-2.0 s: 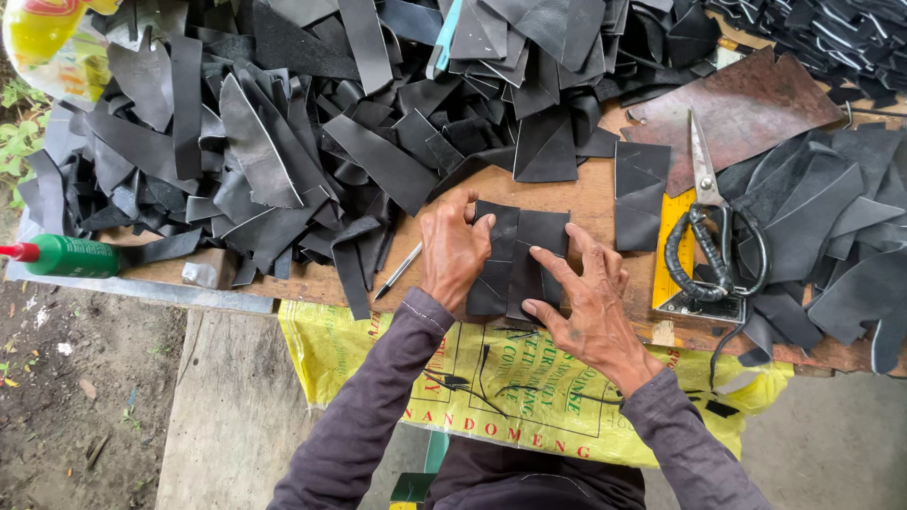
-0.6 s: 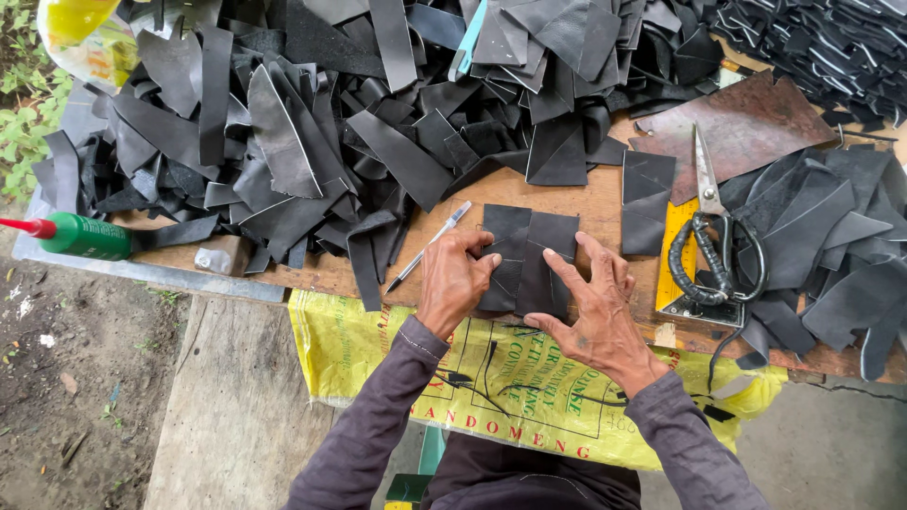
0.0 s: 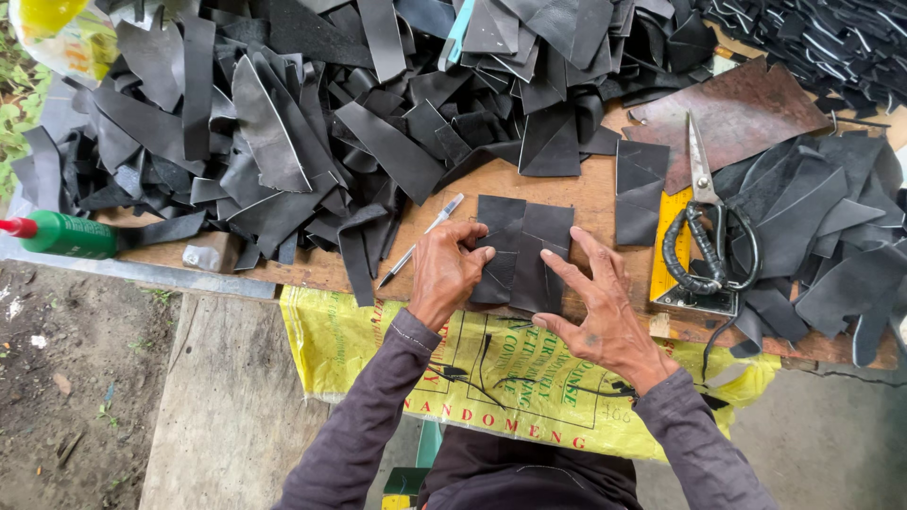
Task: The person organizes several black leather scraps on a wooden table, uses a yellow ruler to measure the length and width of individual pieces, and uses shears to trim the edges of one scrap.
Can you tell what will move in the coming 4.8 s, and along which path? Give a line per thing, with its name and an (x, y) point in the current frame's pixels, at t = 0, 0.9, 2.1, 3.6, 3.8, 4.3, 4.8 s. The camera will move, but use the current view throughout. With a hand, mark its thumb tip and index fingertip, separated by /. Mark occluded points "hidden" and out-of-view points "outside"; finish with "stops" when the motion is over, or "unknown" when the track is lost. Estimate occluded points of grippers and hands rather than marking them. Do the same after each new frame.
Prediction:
left hand: (491, 251)/(483, 228) (490, 250)/(483, 230) (490, 243)/(485, 224) (400, 256)/(389, 254) (472, 276)/(472, 247) (510, 253)/(505, 225) (643, 170)/(689, 121)
right hand: (536, 323)/(546, 255) (538, 318)/(548, 256) (533, 303)/(549, 253) (489, 304)/(509, 229) (494, 298)/(513, 232) (667, 248)/(674, 228) (670, 280)/(670, 271)

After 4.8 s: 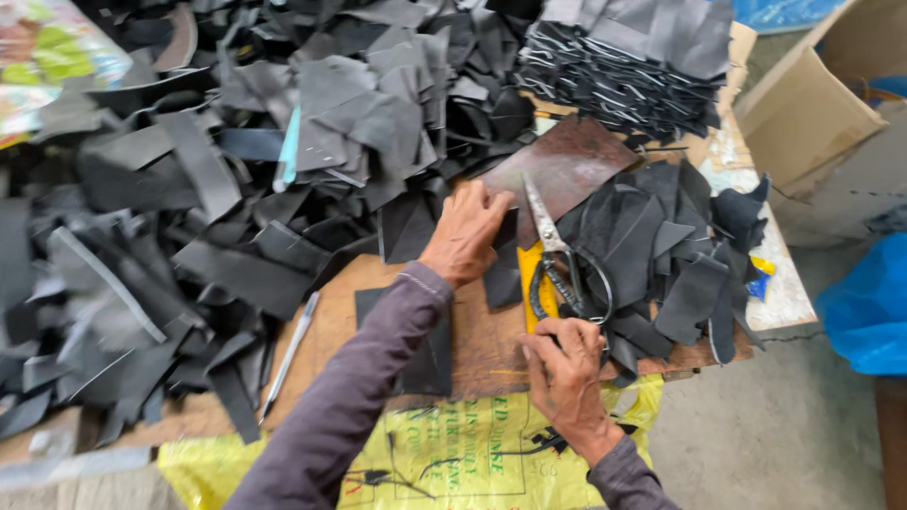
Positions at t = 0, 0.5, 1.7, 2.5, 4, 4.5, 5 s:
two-tone black leather rectangle: (500, 262) (480, 197) stops
tapered black leather strip: hidden hidden hidden (477, 375) (467, 336) (472, 339) (474, 338)
wide irregular black leather scrap: hidden (628, 246) (556, 282) (540, 295) stops
left hand: (485, 244)/(506, 197) (523, 274)/(536, 252) (544, 298)/(532, 265) (468, 409)/(460, 388) (449, 353)/(446, 353) (462, 360)/(452, 365) (465, 361)/(457, 361)
right hand: (528, 349)/(524, 341) (634, 298)/(658, 277) (670, 173)/(679, 166) (492, 397)/(506, 387) (507, 340)/(491, 326) (507, 340)/(485, 325) (512, 340)/(480, 326)

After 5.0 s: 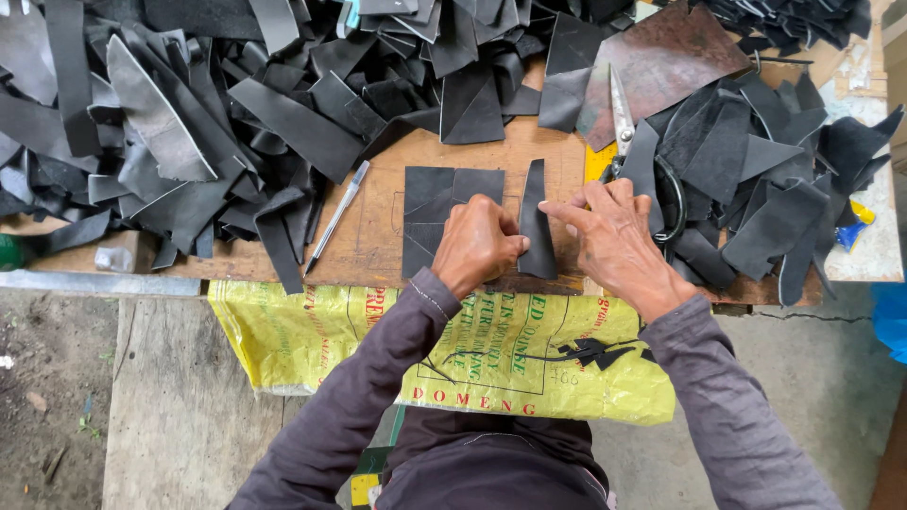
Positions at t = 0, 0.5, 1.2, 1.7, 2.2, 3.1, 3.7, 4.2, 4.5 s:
left hand: (522, 244)/(512, 243) (518, 251)/(505, 240) (514, 252)/(511, 232) (523, 249)/(514, 226) (517, 253)/(507, 240) (515, 268)/(524, 253) (512, 272)/(520, 256) (514, 273)/(521, 252) (509, 352)/(521, 325)
right hand: (575, 233)/(544, 211) (569, 240)/(546, 209) (576, 237)/(542, 211) (578, 235)/(547, 207) (561, 248)/(546, 206) (539, 174)/(535, 161) (544, 156)/(546, 146) (543, 201)/(539, 175) (533, 256)/(540, 179)

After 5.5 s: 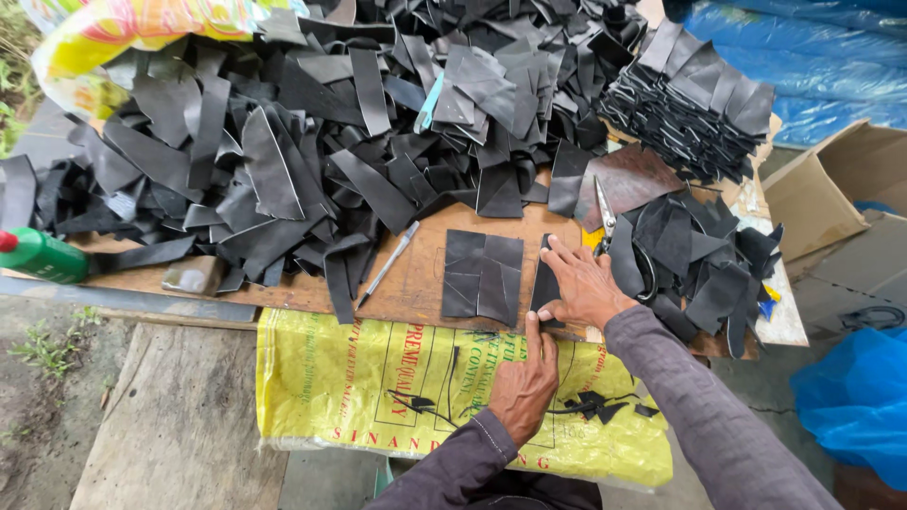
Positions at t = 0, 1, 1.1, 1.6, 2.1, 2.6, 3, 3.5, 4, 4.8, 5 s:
long black leather strip: (210, 125) (210, 125) (210, 125) (210, 125) (210, 125) (210, 125) (207, 133) (235, 135) (392, 234) (510, 306) (529, 309)
left hand: (533, 371)/(539, 331) (490, 325)/(494, 306) (438, 266)/(441, 262) (449, 197)/(434, 175) (430, 198)/(422, 184) (375, 197)/(372, 193) (182, 134)/(169, 130) (202, 107)/(195, 113) (353, 152)/(356, 163) (525, 232)/(521, 228) (541, 248)/(542, 236)
right hand: (543, 320)/(546, 253) (553, 312)/(548, 248) (568, 289)/(571, 244) (678, 303)/(682, 295) (653, 271)/(667, 254) (522, 220)/(531, 200) (367, 163)/(364, 154) (337, 159)/(332, 155) (402, 266)/(391, 265) (524, 345)/(523, 363) (538, 341)/(537, 357)

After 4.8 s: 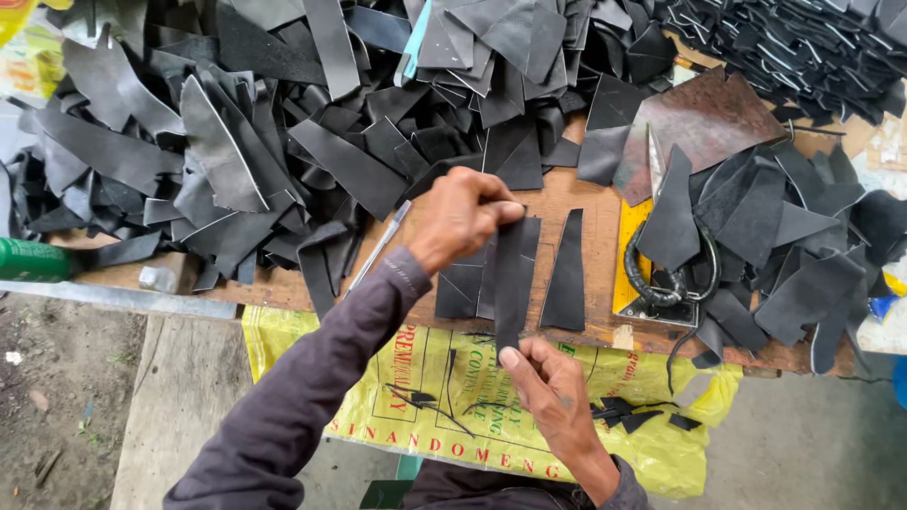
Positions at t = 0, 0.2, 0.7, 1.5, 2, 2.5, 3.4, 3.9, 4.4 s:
black leather patchwork rectangle: (490, 283) (490, 283) (490, 283) (490, 283) (490, 283) (490, 283) (500, 264) (479, 261) (501, 266)
long black leather strip: (510, 283) (534, 284) (533, 278) (532, 273) (528, 273) (532, 274) (535, 267) stops
left hand: (514, 211)/(510, 204) (537, 228)/(540, 210) (544, 220)/(549, 205) (532, 212)/(545, 201) (542, 208)/(544, 200) (500, 222)/(495, 208) (496, 302)/(473, 279) (454, 291)/(457, 262) (490, 303)/(486, 265)
right hand: (510, 356)/(510, 374) (529, 347)/(530, 363) (536, 311)/(553, 274) (551, 296)/(551, 270) (533, 310)/(549, 267) (554, 297)/(544, 274) (528, 298)/(538, 265) (531, 301)/(538, 258) (540, 300)/(539, 261)

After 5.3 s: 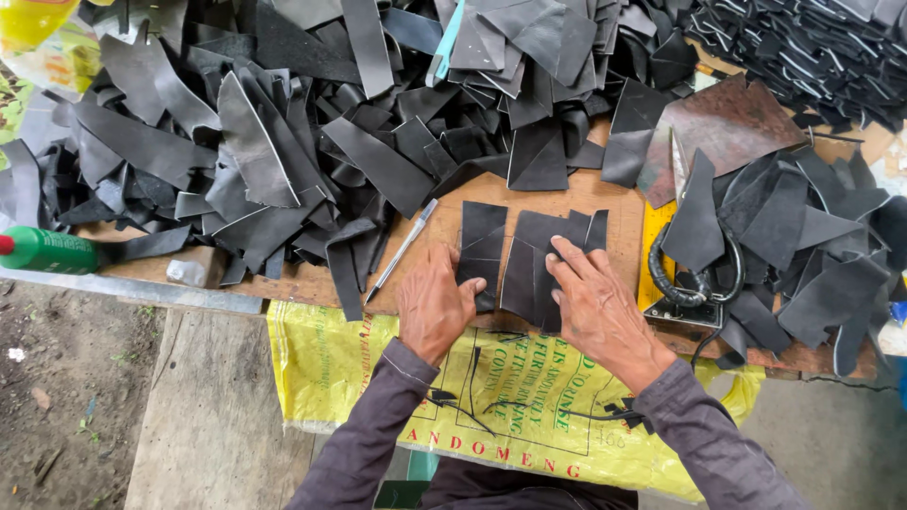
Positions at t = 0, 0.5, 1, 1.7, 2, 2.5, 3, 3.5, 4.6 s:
black leather patchwork rectangle: (480, 255) (437, 245) (439, 244) (439, 244) (439, 244) (439, 244) (439, 244) (439, 244) (460, 244)
left hand: (483, 279)/(454, 259) (428, 263)/(412, 246) (509, 292)/(492, 286) (526, 289)/(511, 248) (528, 288)/(520, 251) (530, 294)/(520, 253) (533, 297)/(520, 252) (532, 296)/(526, 254) (464, 276)/(447, 240)
right hand: (558, 294)/(550, 259) (513, 309)/(541, 230) (521, 307)/(538, 233) (548, 308)/(564, 262) (548, 309)/(564, 261) (561, 304)/(567, 260) (552, 311)/(567, 264) (551, 311)/(555, 244) (520, 315)/(529, 259)

